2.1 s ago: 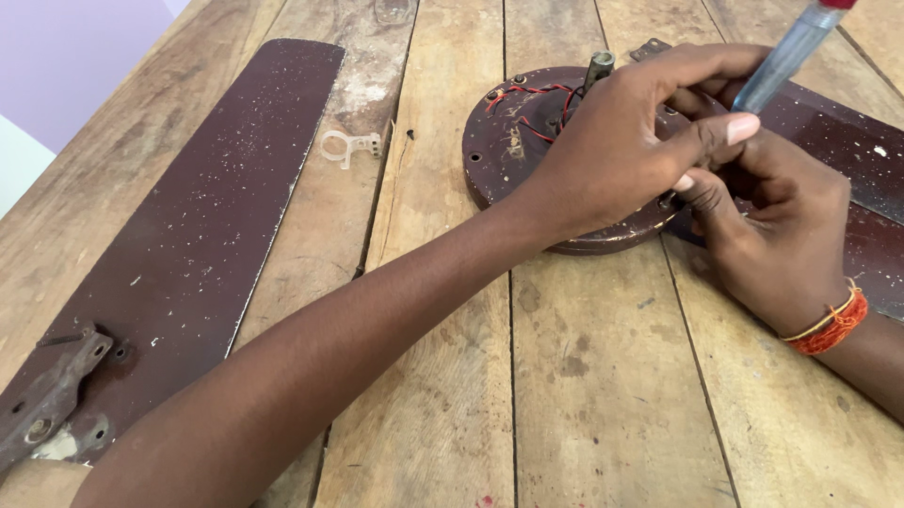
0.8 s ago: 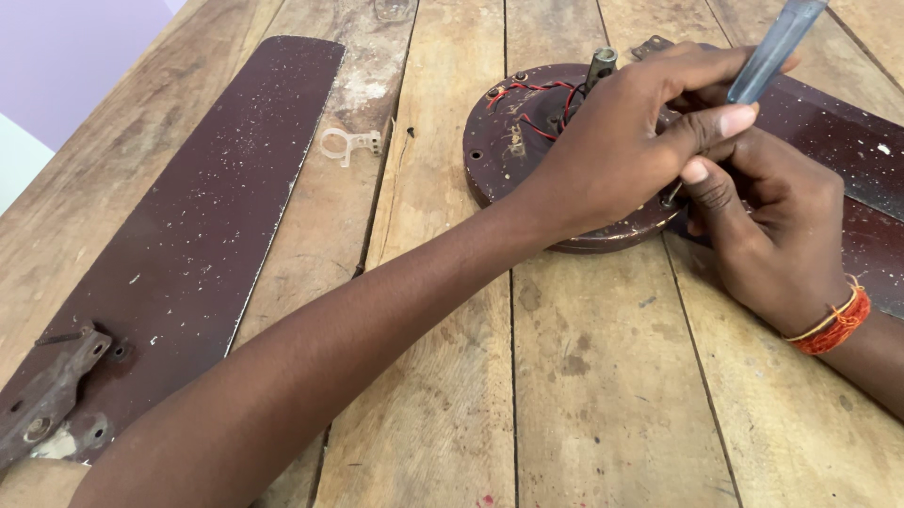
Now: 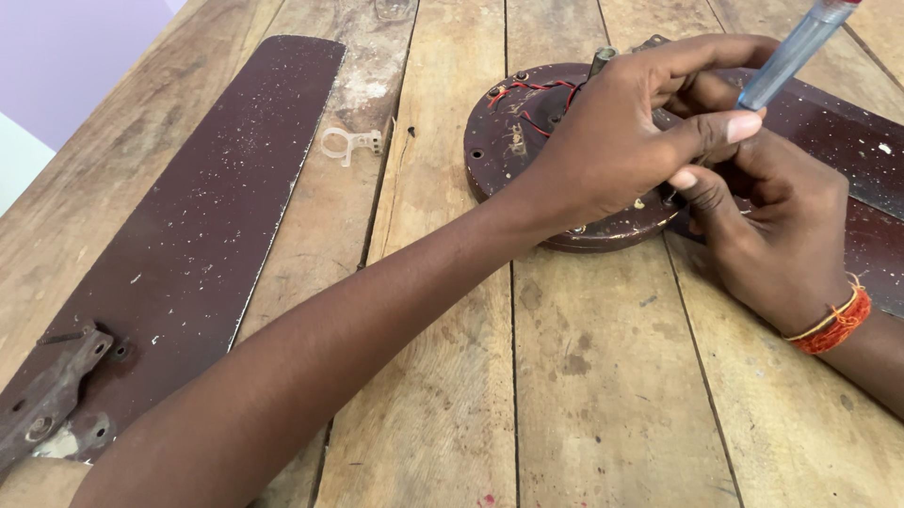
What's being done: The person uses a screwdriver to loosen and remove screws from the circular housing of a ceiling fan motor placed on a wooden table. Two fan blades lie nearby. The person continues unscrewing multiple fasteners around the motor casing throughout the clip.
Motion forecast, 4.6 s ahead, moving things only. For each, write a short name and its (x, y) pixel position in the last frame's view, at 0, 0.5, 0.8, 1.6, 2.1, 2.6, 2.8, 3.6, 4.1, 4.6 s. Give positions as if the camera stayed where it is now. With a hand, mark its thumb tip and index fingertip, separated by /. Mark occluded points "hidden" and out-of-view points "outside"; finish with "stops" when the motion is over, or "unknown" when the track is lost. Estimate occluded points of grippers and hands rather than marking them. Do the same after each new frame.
left hand: (747, 129)/(772, 47) (748, 124)/(778, 61) (757, 131)/(780, 74) (750, 133)/(778, 59) (745, 122)/(769, 47) (729, 114)/(769, 47) (740, 117)/(773, 64) (748, 122)/(762, 66) stops
right hand: (675, 171)/(678, 147) (684, 159)/(686, 159) (684, 166)/(692, 137) (688, 164)/(695, 145) (678, 164)/(687, 150) (687, 170)/(693, 163) (681, 163)/(689, 155) (694, 157)/(683, 160) (684, 166)/(688, 163) (684, 171)/(690, 167)

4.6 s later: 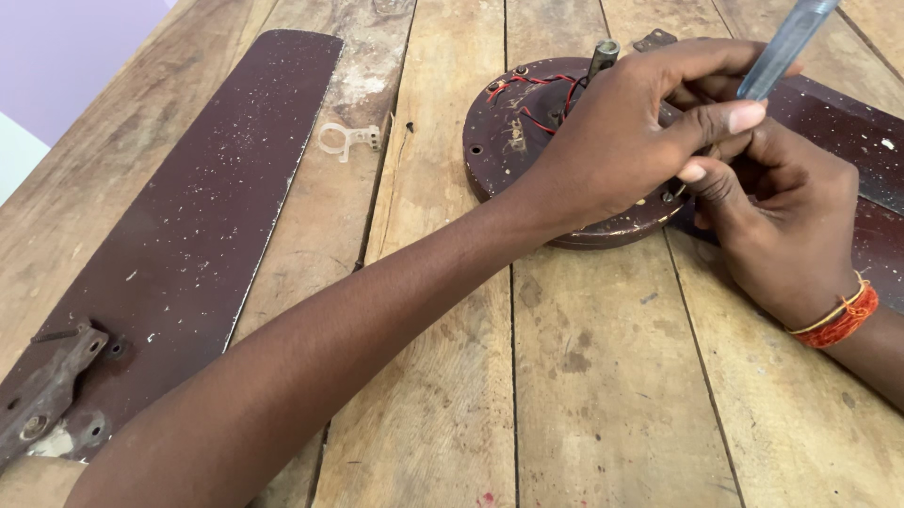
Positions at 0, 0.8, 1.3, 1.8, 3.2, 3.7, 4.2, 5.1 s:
left hand: (753, 123)/(772, 57) (758, 127)/(771, 74) (759, 131)/(769, 81) (774, 127)/(778, 87) (760, 130)/(787, 65) (760, 125)/(792, 67) (761, 137)/(787, 64) (761, 127)/(784, 56)
right hand: (686, 167)/(692, 163) (695, 154)/(689, 151) (704, 159)/(691, 159) (705, 161)/(695, 162) (697, 154)/(695, 162) (700, 162)/(691, 154) (691, 168)/(703, 150) (689, 168)/(700, 154)

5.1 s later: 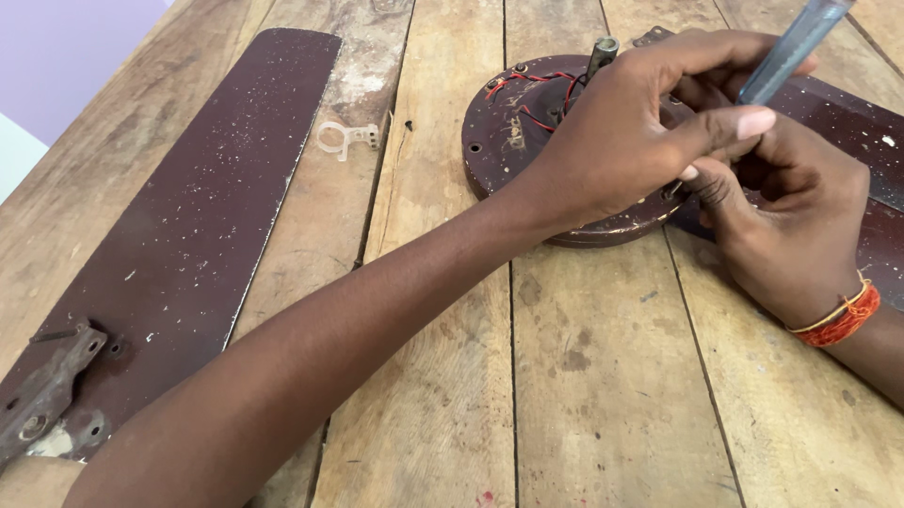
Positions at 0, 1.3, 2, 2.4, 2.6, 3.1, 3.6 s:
left hand: (761, 124)/(784, 53) (758, 124)/(788, 53) (738, 104)/(780, 29) (758, 133)/(781, 55) (751, 131)/(777, 58) (736, 103)/(777, 31) (766, 123)/(795, 47)
right hand: (689, 166)/(700, 152) (690, 164)/(698, 158) (689, 161)/(689, 170) (689, 167)/(695, 145) (683, 169)/(696, 153) (695, 156)/(691, 172) (686, 171)/(694, 155)

